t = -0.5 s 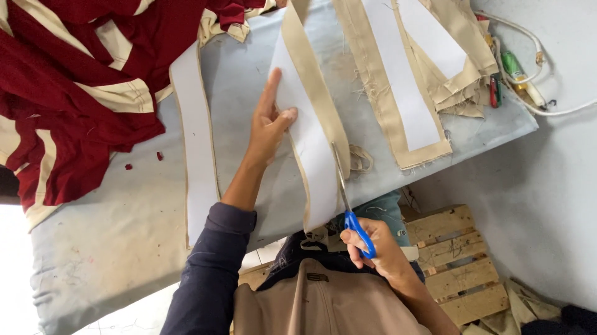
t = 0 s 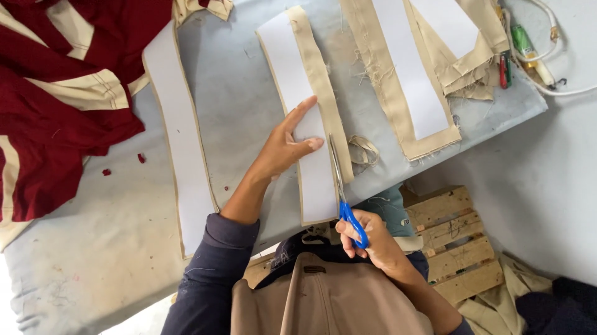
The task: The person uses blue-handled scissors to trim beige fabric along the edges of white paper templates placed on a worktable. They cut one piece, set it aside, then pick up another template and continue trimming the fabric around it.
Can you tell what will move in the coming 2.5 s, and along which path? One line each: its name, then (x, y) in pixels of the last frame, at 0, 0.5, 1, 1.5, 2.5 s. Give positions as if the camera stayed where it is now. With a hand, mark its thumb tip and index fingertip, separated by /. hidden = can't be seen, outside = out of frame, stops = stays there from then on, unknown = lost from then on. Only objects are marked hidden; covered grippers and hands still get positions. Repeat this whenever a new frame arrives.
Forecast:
beige fabric strip with white template: (310, 116) (320, 119) (327, 121) (328, 122) (329, 134)
left hand: (321, 140)/(314, 97) (333, 149)/(323, 99) (336, 148)/(326, 98) (335, 147)/(326, 98) (335, 152)/(330, 101)
right hand: (336, 224)/(342, 233) (341, 212)/(340, 223) (339, 211)/(341, 225) (339, 214)/(347, 229) (341, 214)/(340, 222)

